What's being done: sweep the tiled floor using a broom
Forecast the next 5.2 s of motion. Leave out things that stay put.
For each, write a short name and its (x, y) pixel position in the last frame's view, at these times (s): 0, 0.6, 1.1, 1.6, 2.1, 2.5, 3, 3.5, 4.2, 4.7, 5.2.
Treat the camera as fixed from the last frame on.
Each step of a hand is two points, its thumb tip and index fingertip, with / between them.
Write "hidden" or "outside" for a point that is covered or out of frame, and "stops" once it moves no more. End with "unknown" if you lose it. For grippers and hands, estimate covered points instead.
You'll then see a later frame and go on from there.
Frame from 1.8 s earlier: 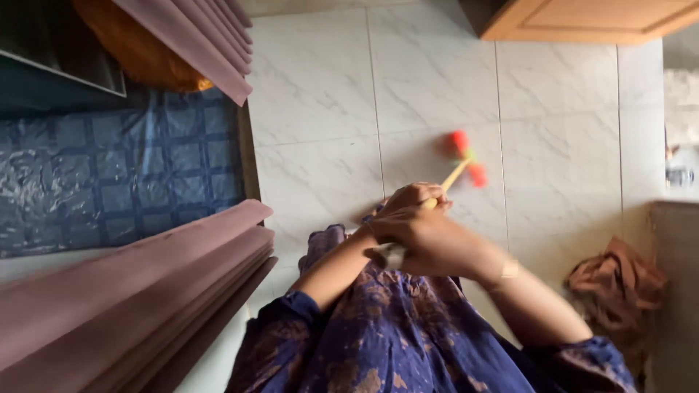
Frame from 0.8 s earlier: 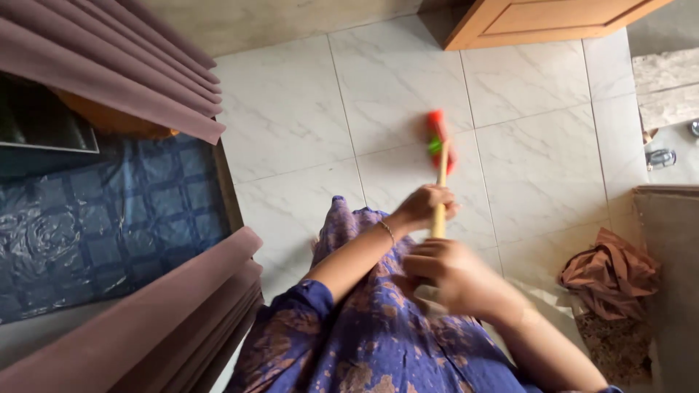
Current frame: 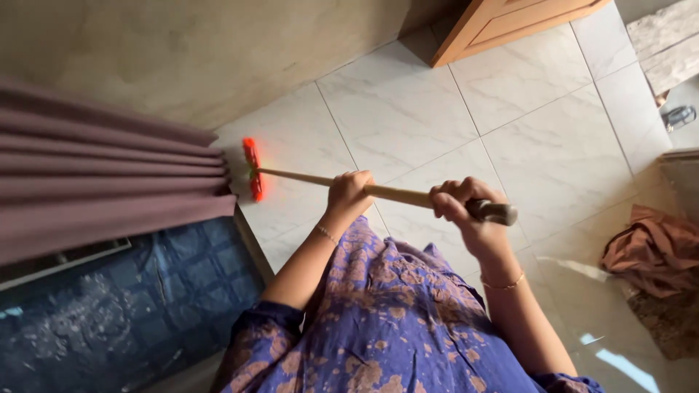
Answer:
red broom with yellow handle: (322, 181) (458, 99) (508, 103) (423, 190) (511, 156) (555, 157) (634, 252) (629, 222) (661, 360) (686, 234) outside
left hand: (376, 182)/(373, 186) (481, 150)/(484, 149) (491, 150)/(485, 140) (413, 204)/(406, 205) (491, 189)/(470, 187) (513, 178)/(500, 178) (552, 225)/(540, 223) (576, 250)/(568, 239) (568, 367)/(566, 358) (615, 261)/(609, 254) (666, 384)/(663, 383)
right hand: (445, 195)/(462, 210) (585, 172)/(578, 189) (422, 179)/(438, 177) (519, 183)/(534, 211) (491, 209)/(521, 224) (465, 214)/(497, 214) outside (616, 309)/(636, 338) outside outside outside

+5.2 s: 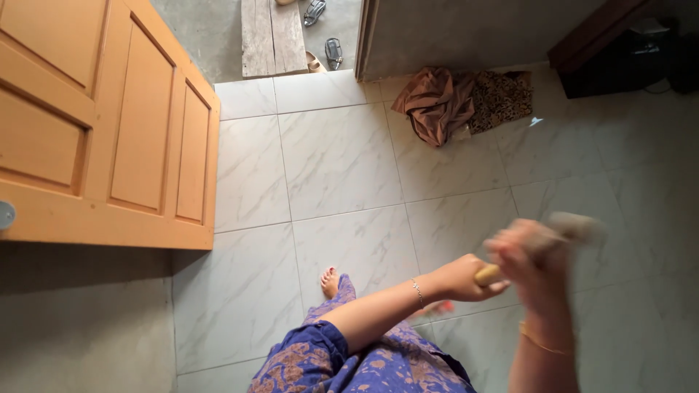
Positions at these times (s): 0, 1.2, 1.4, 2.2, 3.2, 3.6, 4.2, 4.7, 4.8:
red broom with yellow handle: (486, 275) (317, 215) (289, 255) (254, 116) (313, 73) (287, 50) (287, 133) (218, 39) (202, 22)
left hand: (501, 289)/(502, 283) (338, 210)/(328, 216) (304, 256)/(304, 251) (288, 128)/(284, 141) (337, 83)/(330, 99) (327, 88)/(317, 92) (304, 153)/(301, 154) (257, 68)/(250, 75) (246, 53)/(238, 62)
right hand: (502, 247)/(514, 256) (330, 178)/(340, 190) (285, 213)/(289, 215) (256, 165)/(264, 148) (317, 28)/(331, 42) (300, 97)/(321, 86) (289, 48)/(299, 58) (220, 90)/(232, 81) (195, 68)/(211, 58)

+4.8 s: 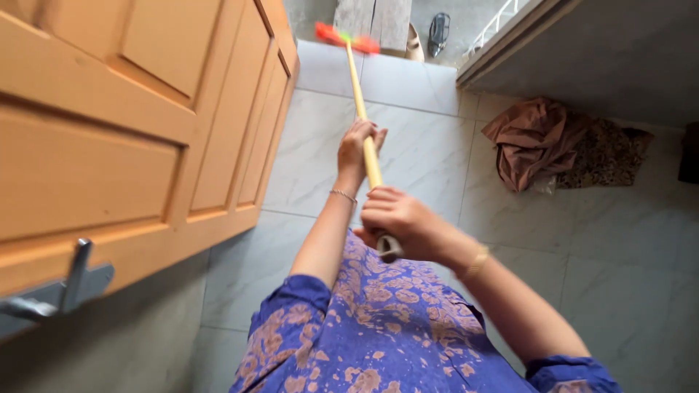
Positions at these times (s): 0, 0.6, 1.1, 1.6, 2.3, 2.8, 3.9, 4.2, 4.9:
red broom with yellow handle: (362, 115) (344, 102) (458, 116) (558, 257) (482, 94) (483, 178) outside outside (418, 299)
left hand: (386, 130)/(373, 137) (364, 99)/(358, 106) (484, 165)/(488, 162) (522, 277)/(527, 277) (491, 156)/(484, 149) (439, 197)/(460, 196) outside/(442, 392) outside (399, 321)/(393, 313)
right hand: (358, 234)/(383, 233) (319, 135)/(353, 138) (538, 212)/(570, 232) (562, 202)/(562, 210) (526, 185)/(532, 199) (487, 167)/(499, 182) outside outside outside

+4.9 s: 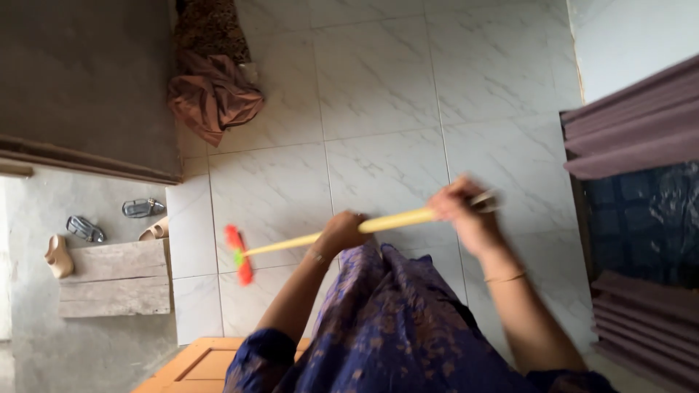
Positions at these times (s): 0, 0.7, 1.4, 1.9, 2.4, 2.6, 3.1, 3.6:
red broom with yellow handle: (322, 236) (397, 143) (406, 163) (497, 102) (409, 176) (459, 164) (691, 82) (583, 122)
left hand: (371, 223)/(367, 228) (416, 153)/(408, 151) (412, 184)/(413, 182) (500, 137)/(485, 139) (397, 194)/(392, 192) (441, 187)/(437, 185) (649, 139)/(637, 138) (554, 145)/(550, 147)
right hand: (446, 194)/(454, 204) (367, 167)/(396, 168) (517, 105)/(512, 130) (456, 129)/(494, 135) (498, 132)/(495, 149) (566, 125)/(561, 144) outside outside

